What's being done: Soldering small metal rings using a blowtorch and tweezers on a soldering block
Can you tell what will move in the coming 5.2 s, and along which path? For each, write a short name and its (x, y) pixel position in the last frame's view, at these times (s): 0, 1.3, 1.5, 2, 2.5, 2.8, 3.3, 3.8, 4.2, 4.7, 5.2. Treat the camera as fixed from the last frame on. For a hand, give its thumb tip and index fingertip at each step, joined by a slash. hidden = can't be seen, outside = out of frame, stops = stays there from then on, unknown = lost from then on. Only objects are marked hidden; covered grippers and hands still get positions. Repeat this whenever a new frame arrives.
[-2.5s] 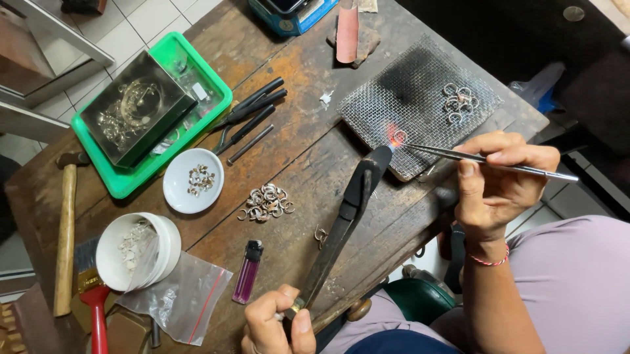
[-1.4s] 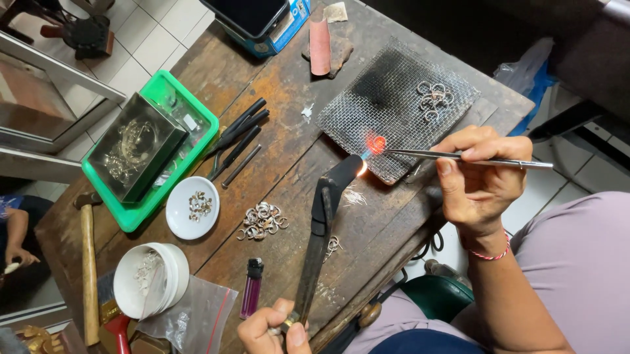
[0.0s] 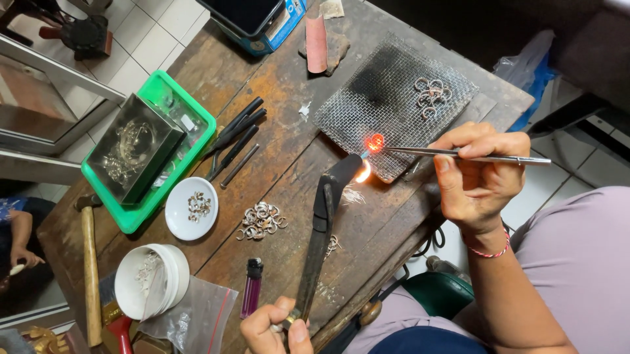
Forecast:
black blowtorch: (320, 231) (317, 227) (318, 227) (277, 232) (282, 224) (294, 226) stops
metal tweezers: (467, 155) (471, 154) (473, 153) (478, 160) (400, 228) (410, 224) (461, 168) (445, 159) (442, 158) (472, 145) (480, 104)
small silver ring: (377, 142) (377, 142) (377, 142) (377, 142) (377, 142) (377, 142) (377, 142) (377, 142) (378, 145) (395, 130) (413, 95)
left hand: (296, 322)/(278, 314) (295, 321)/(278, 312) (296, 321)/(279, 312) (276, 329)/(259, 322) (276, 331)/(260, 314) (277, 331)/(266, 315) (278, 328)/(267, 314) (279, 328)/(267, 314) (279, 327)/(267, 313) stops
right hand: (442, 156)/(470, 154) (447, 155)/(476, 154) (447, 155)/(476, 154) (453, 161)/(483, 162) (384, 228)/(398, 230) (392, 224)/(413, 224) (437, 161)/(464, 165) (425, 153)/(445, 156) (421, 153)/(441, 157) (451, 137)/(472, 143) (462, 99)/(469, 99)

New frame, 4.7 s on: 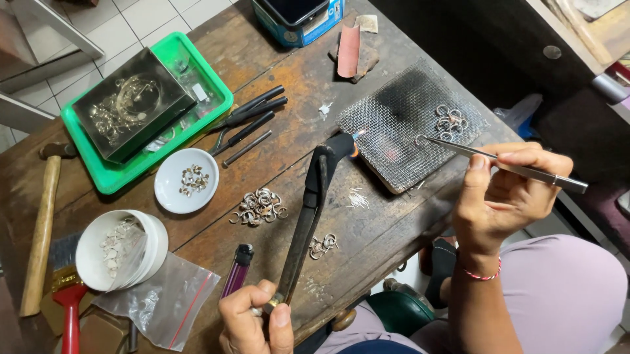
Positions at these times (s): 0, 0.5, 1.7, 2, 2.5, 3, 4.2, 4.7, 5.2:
black blowtorch: (309, 211) (309, 209) (318, 207) (319, 208) (331, 212) (332, 216) (310, 209) (309, 210) (320, 215)
metal tweezers: (504, 163) (518, 129) (388, 228) (390, 227) (368, 261) (424, 209) (514, 156) (509, 160) (484, 174)
small silver ring: (420, 141) (443, 113) hidden hidden hidden hidden hidden hidden hidden
small silver ring: hidden hidden (328, 220) (328, 221) (363, 188) (403, 149) (412, 150) stops
left hand: (280, 306)/(262, 297) (281, 307)/(265, 294) (285, 310)/(269, 287) (284, 310)/(270, 287) (291, 313)/(276, 291) (293, 315)/(277, 293) (287, 305)/(271, 292) (289, 304)/(270, 293) (293, 306)/(275, 294)
right hand: (485, 153)/(505, 162) (502, 122)/(509, 123) (373, 229)/(384, 229) (373, 227)/(389, 225) (365, 268)/(361, 256) (421, 220)/(412, 211) (478, 159)/(498, 154) (476, 160)/(493, 158) (461, 173)/(486, 172)

